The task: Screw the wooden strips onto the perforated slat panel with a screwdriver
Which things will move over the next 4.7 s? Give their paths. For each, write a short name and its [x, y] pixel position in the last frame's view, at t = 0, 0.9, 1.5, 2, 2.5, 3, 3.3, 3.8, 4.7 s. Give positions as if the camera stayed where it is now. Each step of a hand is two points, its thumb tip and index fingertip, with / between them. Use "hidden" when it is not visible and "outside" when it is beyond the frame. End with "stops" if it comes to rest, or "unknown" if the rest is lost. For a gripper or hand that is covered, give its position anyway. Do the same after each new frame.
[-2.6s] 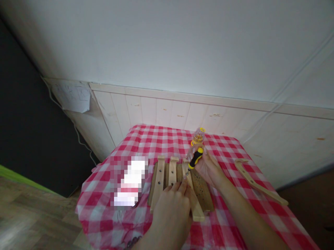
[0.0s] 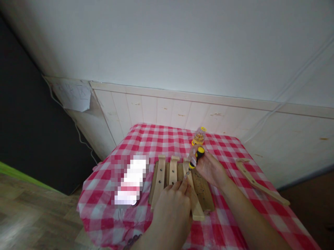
right hand: [202, 147]/[196, 154] [199, 153]/[194, 151] [199, 153]/[192, 154] [203, 147]/[192, 147] [199, 152]/[195, 149] [201, 146]/[192, 151] [200, 152]/[192, 152] [200, 150]/[193, 149] [199, 153]/[196, 151]

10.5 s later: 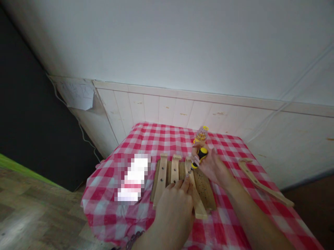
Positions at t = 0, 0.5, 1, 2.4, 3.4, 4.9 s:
right hand: [210, 146]/[197, 151] [202, 151]/[192, 153] [204, 148]/[198, 150] [199, 153]/[196, 153] [198, 153]/[200, 153] [208, 144]/[194, 153]

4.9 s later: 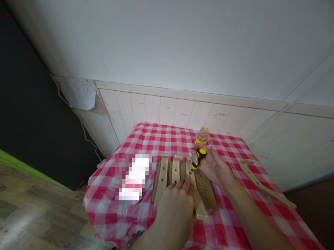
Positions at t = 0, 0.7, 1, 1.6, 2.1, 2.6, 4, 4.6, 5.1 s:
left hand: [185, 205]/[192, 187] [186, 203]/[193, 184] [186, 203]/[192, 186] [186, 204]/[192, 184] [186, 205]/[192, 188] [186, 205]/[192, 190] [185, 204]/[193, 184] [218, 218]/[196, 190] [216, 215]/[194, 187]
right hand: [209, 144]/[195, 153] [201, 153]/[198, 156] [206, 147]/[192, 157] [198, 155]/[198, 157] [205, 149]/[192, 157] [200, 157]/[194, 155] [200, 159]/[199, 159] [204, 151]/[192, 160] [205, 152]/[195, 158]

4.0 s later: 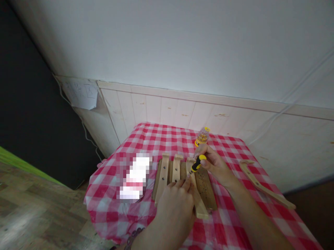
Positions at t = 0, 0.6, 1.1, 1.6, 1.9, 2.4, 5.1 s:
yellow and black screwdriver: [197, 164] [198, 161] [199, 160] [198, 160] [197, 163] [197, 163] [215, 163]
left hand: [186, 203]/[193, 184] [218, 217]/[197, 190] [216, 214]/[195, 186] [216, 215]/[194, 186] [217, 215]/[194, 184] [216, 215]/[196, 186] unknown
right hand: [200, 159]/[200, 158] [205, 151]/[193, 160] [206, 152]/[195, 158] [203, 153]/[193, 157] [200, 157]/[194, 157] [200, 157]/[195, 157] [219, 163]/[213, 163]

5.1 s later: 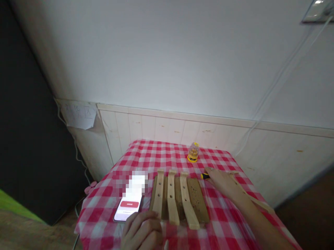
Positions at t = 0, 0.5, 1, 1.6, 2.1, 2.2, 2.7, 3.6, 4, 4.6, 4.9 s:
yellow and black screwdriver: [206, 176] [198, 190] [197, 191] [197, 190] [196, 192] [196, 193] [196, 193] [195, 193] [194, 191] [201, 172] [194, 173]
right hand: [209, 175]/[204, 176] [184, 193]/[188, 195] [183, 193]/[188, 197] [182, 190]/[185, 195] [184, 195]/[184, 197] [184, 196]/[186, 198] [183, 196]/[185, 199] [181, 197]/[180, 195] [181, 197]/[179, 191] [199, 165]/[191, 172] [198, 165]/[189, 173]

